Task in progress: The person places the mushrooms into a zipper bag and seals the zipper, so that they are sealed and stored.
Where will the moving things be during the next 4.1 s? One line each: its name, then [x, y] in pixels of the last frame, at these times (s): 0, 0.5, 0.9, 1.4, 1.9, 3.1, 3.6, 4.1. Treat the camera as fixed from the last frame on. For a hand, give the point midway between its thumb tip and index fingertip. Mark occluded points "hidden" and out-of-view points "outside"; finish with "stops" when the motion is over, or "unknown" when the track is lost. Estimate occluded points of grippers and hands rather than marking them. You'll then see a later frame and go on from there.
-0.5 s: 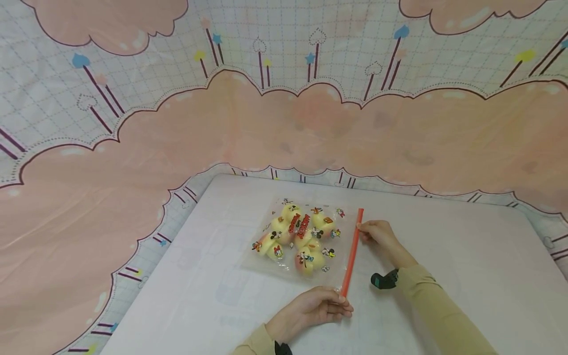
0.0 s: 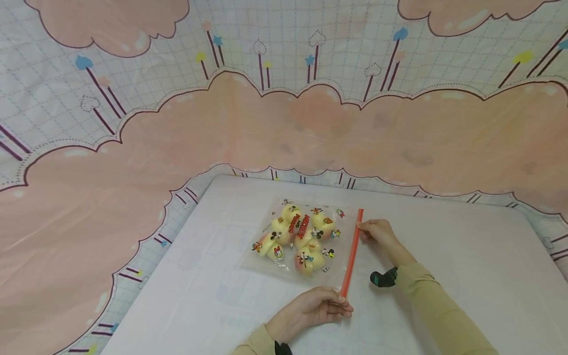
right hand: [352, 226] [352, 224] [352, 222] [353, 221] [354, 218] stops

